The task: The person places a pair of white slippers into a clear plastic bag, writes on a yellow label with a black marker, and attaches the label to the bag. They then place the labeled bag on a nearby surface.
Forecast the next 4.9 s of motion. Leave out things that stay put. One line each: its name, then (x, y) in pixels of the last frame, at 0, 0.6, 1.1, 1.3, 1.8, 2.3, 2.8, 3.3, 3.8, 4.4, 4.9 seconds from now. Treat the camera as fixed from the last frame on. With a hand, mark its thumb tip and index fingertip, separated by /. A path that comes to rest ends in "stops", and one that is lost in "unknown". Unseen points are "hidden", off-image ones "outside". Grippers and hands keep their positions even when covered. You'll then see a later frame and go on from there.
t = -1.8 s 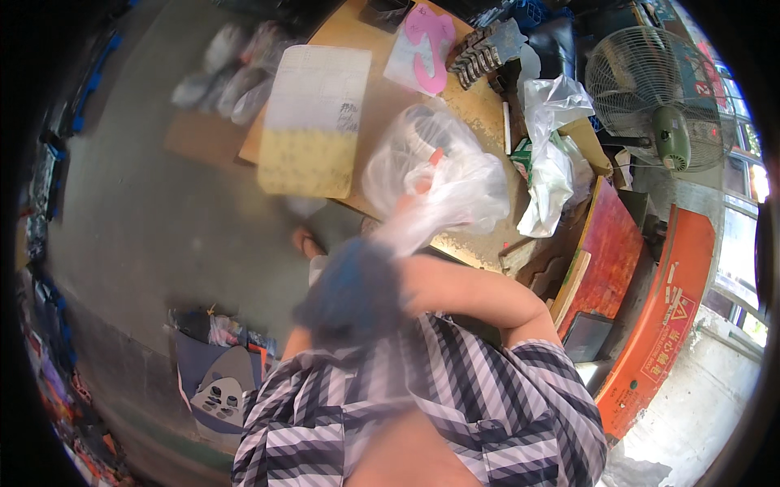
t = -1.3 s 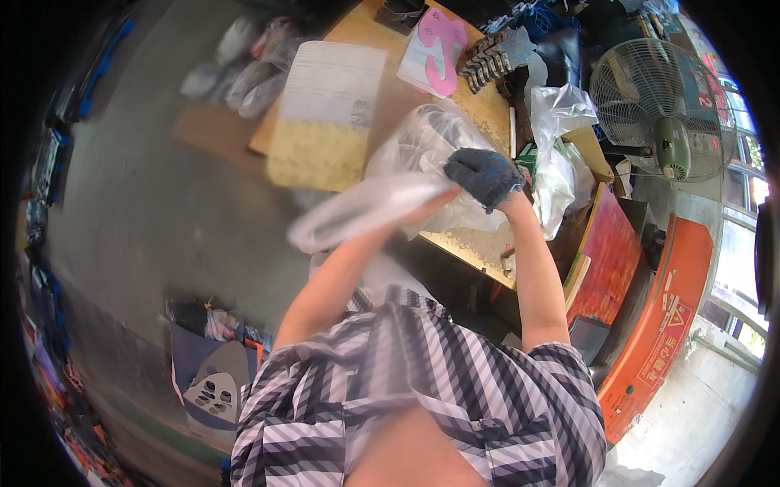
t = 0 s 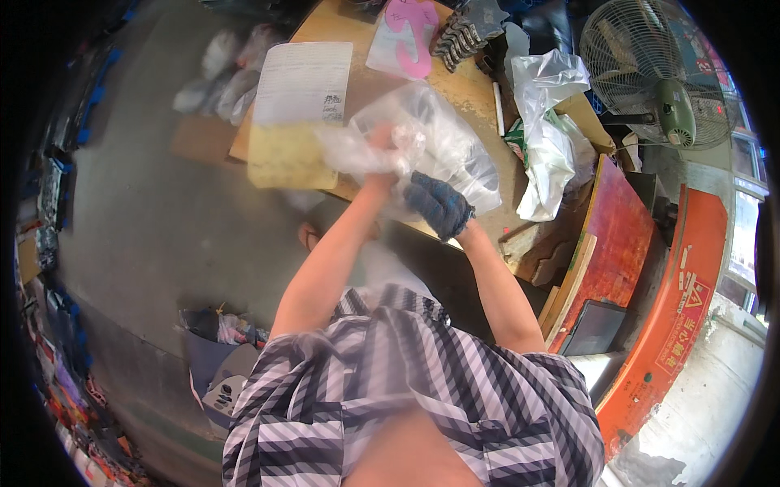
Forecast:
clear plastic bag of slipper pieces: (433, 144) (406, 143) (412, 144) (416, 140) (427, 141) (431, 142) (431, 131) (425, 133) (420, 147) (430, 143) (459, 160)
left hand: (417, 148)/(406, 135) (380, 185)/(379, 159) (322, 190)/(341, 189) (430, 195)/(441, 174) (429, 196)/(429, 198) (415, 200)/(432, 190) (421, 158)/(419, 149) (409, 187)/(409, 185) (377, 204)/(381, 197) (343, 192)/(346, 178) (290, 163)/(255, 145)
right hand: (410, 202)/(406, 185) (439, 160)/(445, 155) (485, 151)/(486, 159) (485, 169)/(487, 162) (479, 211)/(484, 203) (494, 178)/(498, 167) (439, 168)/(432, 159) (424, 177)/(429, 169) (459, 150)/(464, 145) (442, 173)/(437, 159) (535, 139)/(529, 133)

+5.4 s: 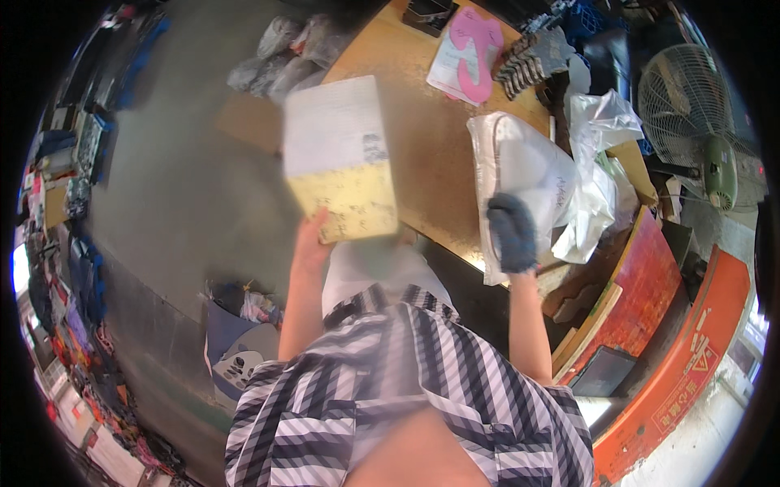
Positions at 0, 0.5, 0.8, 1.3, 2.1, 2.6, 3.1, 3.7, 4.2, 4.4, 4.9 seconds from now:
clear plastic bag of slipper pieces: (522, 183) (517, 192) (517, 192) (517, 192) (517, 192) (517, 192) (517, 192) (517, 192) (533, 209) (531, 212) (546, 225)
yellow and white label sheet: (340, 158) (381, 155) (377, 172) (398, 220) (405, 229) (406, 225) (427, 174) (406, 171) stops
small white handwritten label: (374, 147) (398, 146) (399, 166) (433, 184) (433, 178) (418, 164) (373, 135) (436, 222) (580, 232) (579, 204) (568, 187)
left hand: (324, 209)/(326, 201) (308, 172)/(296, 144) (379, 194)/(393, 165) (417, 202)/(428, 189) (418, 172)/(419, 164) (405, 173)/(406, 170) (373, 143)/(373, 139) (408, 229)/(415, 226) (532, 207)/(546, 162) (521, 208)/(531, 159) (547, 217)/(553, 168)
right hand: (497, 215)/(496, 201) (384, 190)/(385, 176) (380, 202)/(388, 189) (416, 225)/(422, 209) (431, 225)/(441, 198) (415, 213)/(417, 196) (435, 195)/(443, 192) (455, 228)/(457, 223) (592, 241)/(592, 236) (596, 214)/(593, 211) (583, 194)/(582, 192)

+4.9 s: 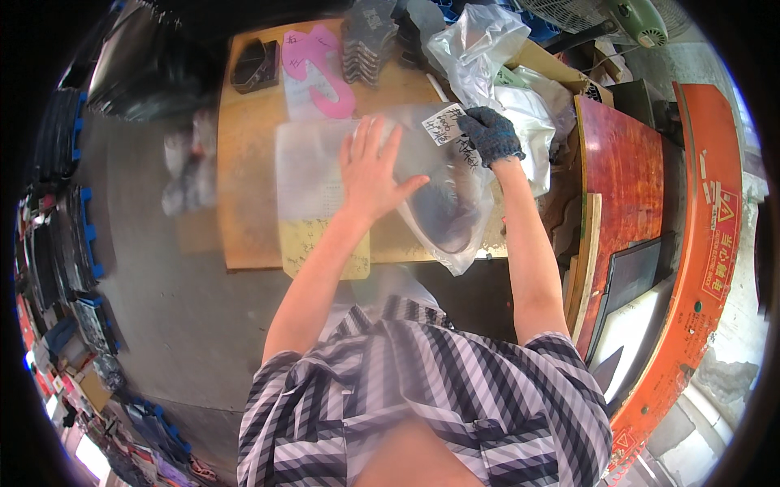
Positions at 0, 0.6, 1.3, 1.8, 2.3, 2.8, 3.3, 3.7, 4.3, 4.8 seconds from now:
clear plastic bag of slipper pieces: (433, 185) (459, 189) (482, 189) (491, 187) (515, 191) (500, 189) (455, 207) (310, 255) (257, 241) (257, 241)
small white handwritten label: (445, 124) (460, 143) (482, 154) (494, 160) (513, 163) (507, 164) (373, 230) (223, 288) hidden hidden
left hand: (425, 179)/(397, 128) (471, 199)/(460, 149) (482, 204)/(474, 165) (490, 206)/(486, 174) (473, 182)/(454, 161) (501, 206)/(479, 193) (392, 270)/(398, 252) (246, 314)/(249, 302) (245, 321)/(245, 315) (281, 325)/(282, 316)
right hand: (461, 121)/(463, 119) (476, 140)/(476, 134) (553, 144)/(543, 137) (546, 122)/(538, 117) (580, 164)/(570, 171) (551, 180)/(542, 177) (501, 222)/(494, 203) (260, 242)/(267, 226) (308, 265)/(312, 271) (384, 365)/(385, 367)

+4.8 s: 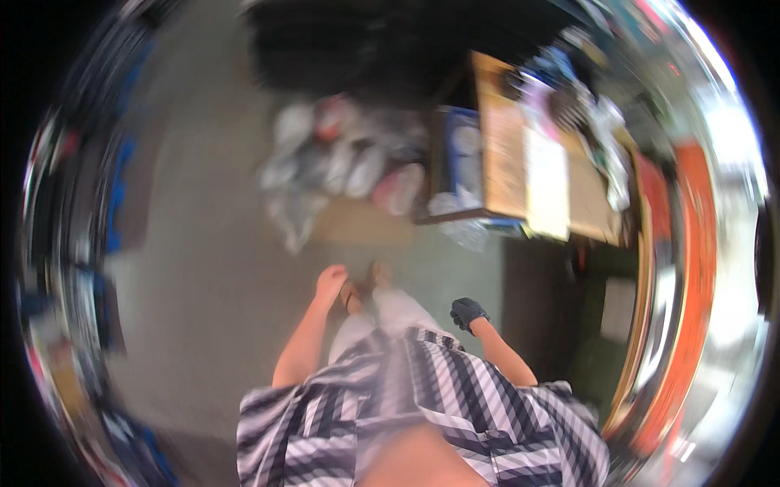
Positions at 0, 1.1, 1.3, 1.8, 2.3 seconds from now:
yellow and white label sheet: (546, 183) (575, 121) (573, 114) (598, 124) (598, 124)
left hand: (347, 271)/(346, 264) (556, 150)/(554, 153) (561, 142)/(557, 149) (627, 162)/(622, 157) (687, 246)/(692, 247)
right hand: (455, 301)/(453, 306) (606, 265)/(602, 266) (641, 260)/(638, 261) (684, 310)/(681, 323) (674, 316)/(674, 322)

